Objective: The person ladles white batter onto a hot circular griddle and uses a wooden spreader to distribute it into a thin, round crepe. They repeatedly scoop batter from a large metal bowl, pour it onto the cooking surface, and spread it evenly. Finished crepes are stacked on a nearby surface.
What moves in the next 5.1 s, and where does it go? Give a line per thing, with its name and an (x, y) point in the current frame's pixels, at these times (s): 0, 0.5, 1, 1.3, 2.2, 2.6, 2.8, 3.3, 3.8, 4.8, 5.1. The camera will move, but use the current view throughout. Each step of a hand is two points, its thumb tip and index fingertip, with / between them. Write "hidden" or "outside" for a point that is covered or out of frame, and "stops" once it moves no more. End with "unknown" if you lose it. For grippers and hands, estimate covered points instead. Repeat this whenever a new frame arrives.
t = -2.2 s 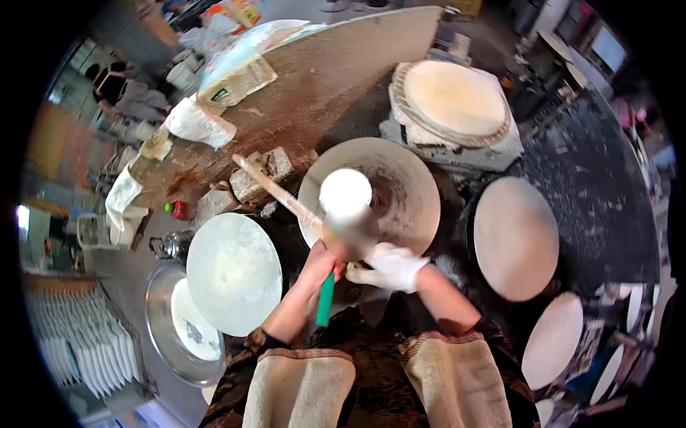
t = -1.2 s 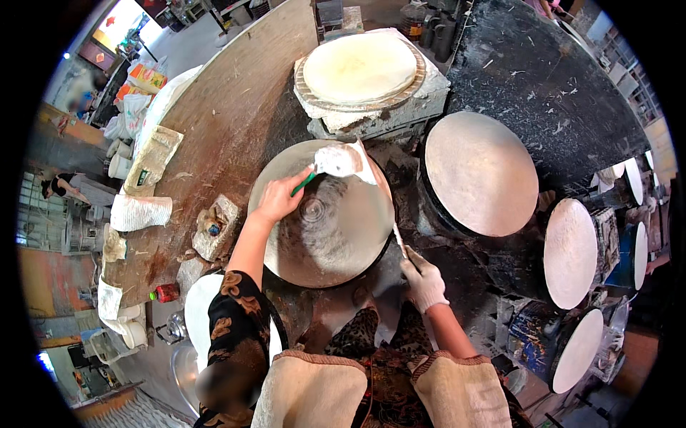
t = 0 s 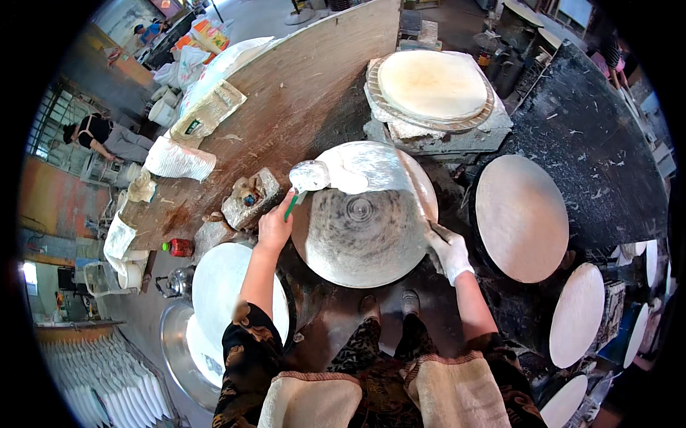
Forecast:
metal ladle with green handle: (307, 180) (293, 211) (298, 249) (303, 268) (304, 292) (205, 319) (209, 316) (210, 331) (205, 330) (188, 322) (185, 316)
long flat wooden spreader: (416, 193) (398, 165) (366, 160) (343, 221) (366, 229) (376, 232) (346, 205) (346, 224) (431, 240) (339, 247) (395, 219)
left hand: (287, 216)/(292, 191) (282, 250)/(279, 225) (300, 289)/(289, 268) (313, 304)/(298, 287) (320, 331)/(298, 317) (226, 338)/(233, 342) (229, 337)/(237, 342) (231, 350)/(231, 346) (221, 350)/(222, 335) (211, 353)/(210, 331) (212, 350)/(210, 325)
right hand: (423, 238)/(423, 230) (429, 206)/(427, 200) (414, 187)/(408, 183) (409, 219)/(407, 212) (421, 197)/(414, 197) (443, 203)/(435, 203) (408, 184)/(404, 183) (400, 188)/(397, 189) (499, 250)/(497, 243) (373, 290)/(379, 283) (427, 262)/(432, 256)

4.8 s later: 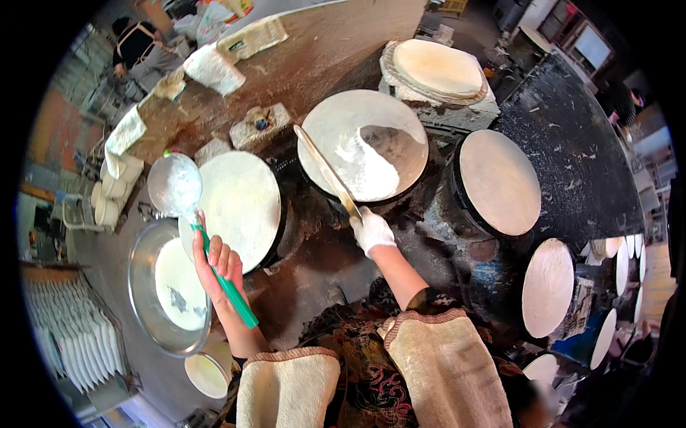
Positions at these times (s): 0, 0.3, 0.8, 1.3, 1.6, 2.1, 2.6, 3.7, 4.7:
metal ladle with green handle: (180, 196) (180, 187) (217, 161) (237, 153) (246, 154) (268, 150) (314, 172) (327, 148) (338, 139)
long flat wooden spreader: (330, 174) (384, 158) (396, 152) (391, 142) (392, 164) (399, 129) (387, 141) (404, 156) (364, 144)
left hand: (193, 235)/(198, 211) (195, 230)/(201, 205) (225, 209)/(233, 184) (241, 205)/(251, 179) (247, 206)/(260, 182) (268, 200)/(280, 179) (304, 206)/(316, 196) (323, 164)/(324, 169) (334, 155)/(337, 162)
right hand: (356, 218)/(362, 215) (409, 199)/(413, 198) (426, 190)/(429, 191) (421, 177)/(426, 180) (423, 203)/(428, 204) (429, 171)/(434, 167) (390, 181)/(389, 177) (408, 204)/(407, 196) (394, 189)/(390, 184)

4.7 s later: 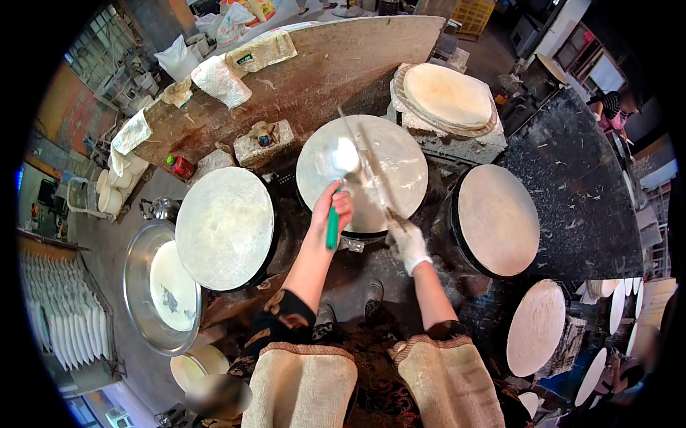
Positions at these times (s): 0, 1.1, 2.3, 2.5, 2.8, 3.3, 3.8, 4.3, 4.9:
metal ladle with green handle: (341, 165) (371, 265) (436, 306) (453, 316) (450, 299) (456, 300) (444, 299) (435, 299) (389, 301)
long flat wooden spreader: (368, 171) (330, 258) (409, 318) (433, 302) (475, 328) (500, 350) (498, 346) (501, 341) (528, 344)
left hand: (336, 180)/(337, 188) (350, 286)/(357, 282) (419, 335)/(422, 323) (436, 336)/(432, 336) (434, 312)/(432, 320) (439, 316)/(445, 317) (428, 316)/(433, 315) (420, 319)/(425, 319) (382, 321)/(383, 318)
right hand: (392, 220)/(390, 214) (344, 318)/(344, 303) (460, 356)/(452, 346) (427, 355)/(432, 335) (459, 386)/(471, 370) (471, 399)/(469, 388) (474, 383)/(483, 374) (475, 381)/(484, 373) (499, 380)/(510, 374)

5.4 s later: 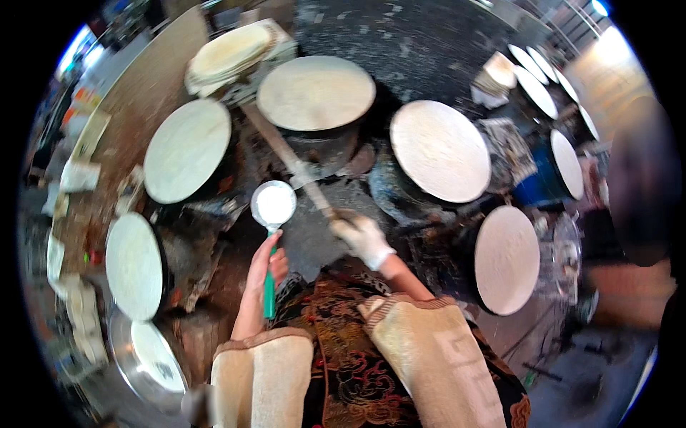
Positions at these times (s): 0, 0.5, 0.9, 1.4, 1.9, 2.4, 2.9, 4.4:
metal ladle with green handle: (273, 212) (272, 208) (252, 216) (238, 231) (221, 291) (246, 305) (238, 302) (165, 354)
long flat wooden spreader: (295, 166) (251, 238) (240, 245) (234, 265) (231, 326) (257, 338) (251, 335) (185, 379)
left hand: (273, 238)/(282, 235) (273, 246)/(273, 237) (261, 247)/(261, 236) (250, 263)/(249, 252) (247, 316)/(245, 312) (271, 331)/(265, 322) (264, 327)/(260, 318) (191, 368)/(194, 371)
right hand: (334, 225)/(335, 220) (334, 219)/(328, 225) (440, 212)/(435, 210) (433, 212)/(431, 213) (343, 174)/(341, 175) (332, 164)/(326, 164) (333, 162)/(328, 162) (184, 218)/(185, 220)

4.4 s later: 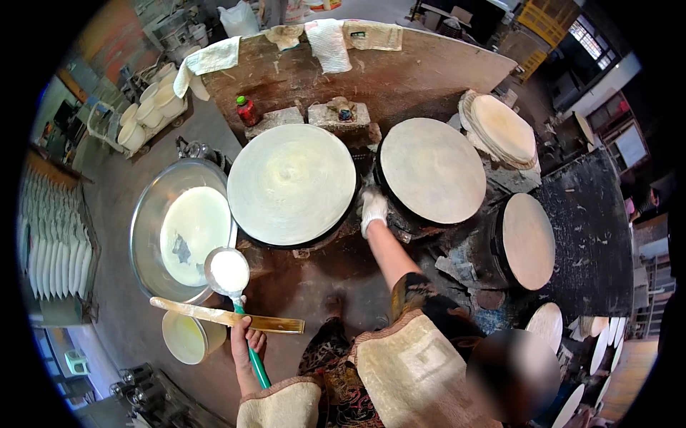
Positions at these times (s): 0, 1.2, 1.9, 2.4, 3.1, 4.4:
metal ladle with green handle: (229, 278) (358, 243) (465, 279) (489, 271) (492, 286) (472, 276)
long flat wooden spreader: (225, 318) (326, 265) (439, 298) (463, 282) (466, 292) (446, 292)
left hand: (244, 317)/(244, 323) (341, 278)/(328, 286) (447, 301)/(450, 293) (469, 286)/(473, 280) (471, 295)/(475, 295) (454, 302)/(455, 289)
right hand: (359, 197)/(356, 199) (427, 347)/(430, 350) (492, 378)/(492, 378) (460, 399)/(454, 396) (486, 398)/(486, 398) (495, 364)/(508, 356)

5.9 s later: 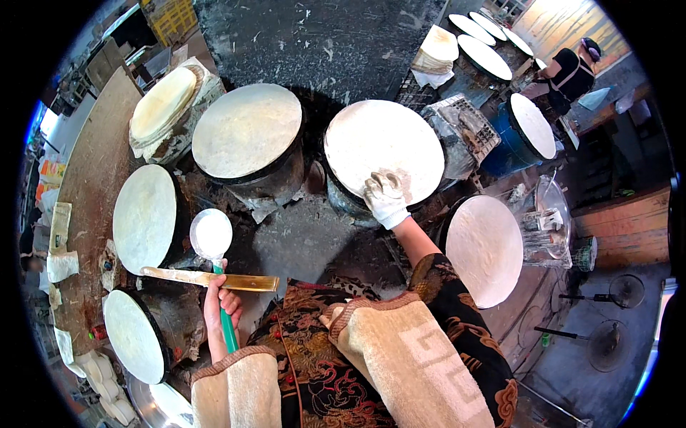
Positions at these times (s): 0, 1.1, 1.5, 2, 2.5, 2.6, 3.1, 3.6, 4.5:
metal ladle with green handle: (212, 242) (213, 241) (212, 243) (211, 245) (205, 252) (208, 251) (205, 256) (182, 283) (135, 296)
long flat wooden spreader: (210, 279) (211, 278) (209, 280) (210, 283) (207, 289) (210, 287) (209, 295) (189, 316) (148, 319)
thin round white crepe: (384, 151) (386, 149) (384, 143) (393, 118) (406, 105) (413, 104) (414, 75) (316, 90) (170, 86)
left hand: (219, 276)/(220, 263) (218, 274)/(221, 260) (220, 275)/(220, 260) (221, 278)/(223, 273) (219, 284)/(217, 270) (220, 283)/(219, 269) (221, 289)/(219, 275) (206, 311)/(202, 297) (153, 308)/(151, 301)
right hand: (367, 196)/(368, 188) (385, 194)/(388, 190) (398, 182)/(398, 178) (433, 124)/(438, 121) (449, 104)/(454, 102) (453, 99)/(460, 96) (451, 51)/(458, 47) (286, 50)/(299, 41) (189, 80)/(196, 84)

